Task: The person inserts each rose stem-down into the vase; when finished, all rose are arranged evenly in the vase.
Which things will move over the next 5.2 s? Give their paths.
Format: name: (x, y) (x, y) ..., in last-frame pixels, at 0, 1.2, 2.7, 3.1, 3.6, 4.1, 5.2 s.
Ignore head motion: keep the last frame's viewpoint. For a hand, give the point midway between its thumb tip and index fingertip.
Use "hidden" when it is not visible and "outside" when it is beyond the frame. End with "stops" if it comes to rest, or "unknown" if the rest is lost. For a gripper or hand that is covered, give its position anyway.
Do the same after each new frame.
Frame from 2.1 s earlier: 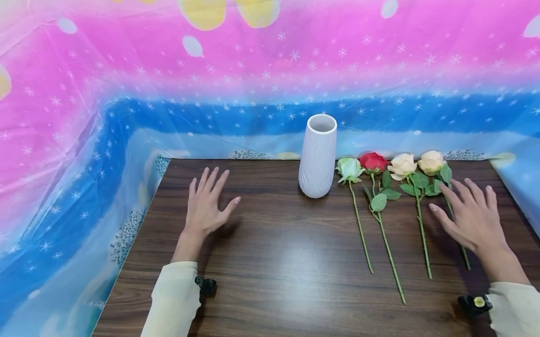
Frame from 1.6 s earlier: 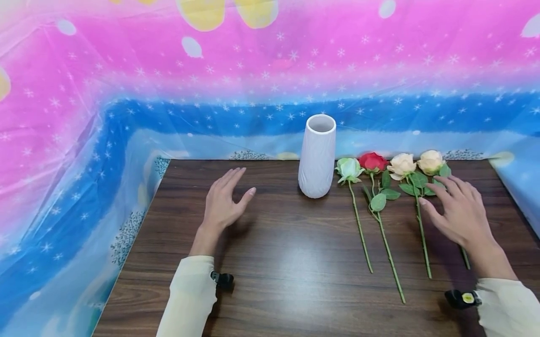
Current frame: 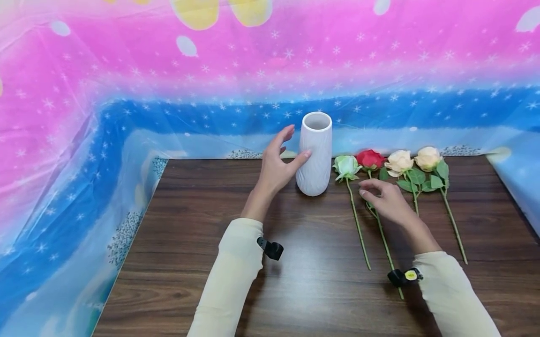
pale green rose: (348, 181) (348, 181) (350, 177) (350, 170) (352, 158) (355, 144) (396, 102)
left hand: (296, 139) (313, 128) stops
right hand: (351, 186) (340, 186) (340, 184) (339, 177) (341, 165) (342, 152) (370, 117)

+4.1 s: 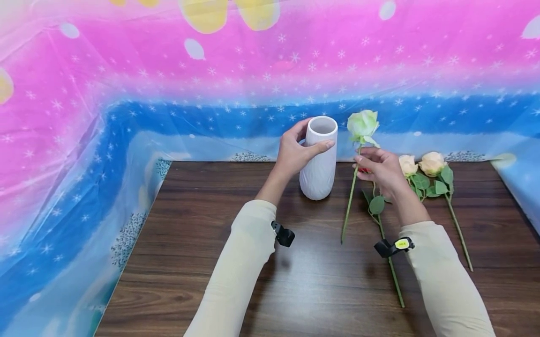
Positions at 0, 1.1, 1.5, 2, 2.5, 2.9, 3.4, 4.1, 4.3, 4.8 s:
pale green rose: (360, 147) (402, 105) (424, 91) (456, 74) (483, 54) (481, 49) (456, 51) (416, 64) (405, 67) (386, 74)
right hand: (347, 155) (375, 120) (394, 106) (417, 89) (439, 70) (436, 63) (414, 66) (379, 80) (371, 84) (355, 93)

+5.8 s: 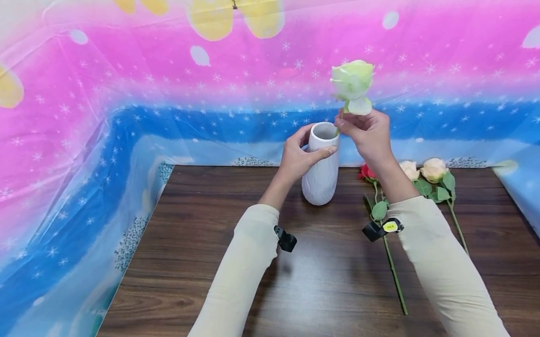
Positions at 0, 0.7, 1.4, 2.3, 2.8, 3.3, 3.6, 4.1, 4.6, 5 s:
pale green rose: (349, 99) (352, 106) (340, 115) (317, 126) stops
right hand: (329, 119) (332, 118) (327, 123) (331, 128) (338, 134) (357, 147) (367, 159) (377, 176) (378, 186) (374, 192)

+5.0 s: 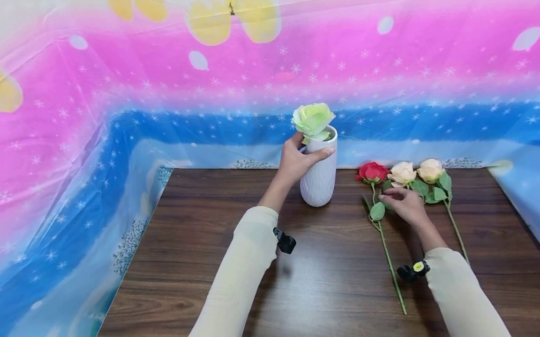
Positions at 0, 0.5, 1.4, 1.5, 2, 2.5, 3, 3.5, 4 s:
red rose: (374, 199) (373, 202) (375, 203) (377, 203) (383, 203) (383, 199) (382, 190) (380, 185) (378, 179)
right hand: (372, 193) (364, 197) (364, 200) (365, 200) (375, 198) (374, 194) (369, 182) (370, 176) (371, 169)

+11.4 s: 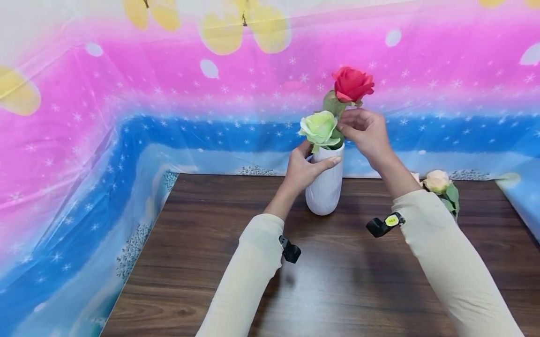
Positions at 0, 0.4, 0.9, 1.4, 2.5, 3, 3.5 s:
right hand: (330, 123) (334, 127) (344, 130) (366, 139) (414, 209) (413, 214) (407, 215)

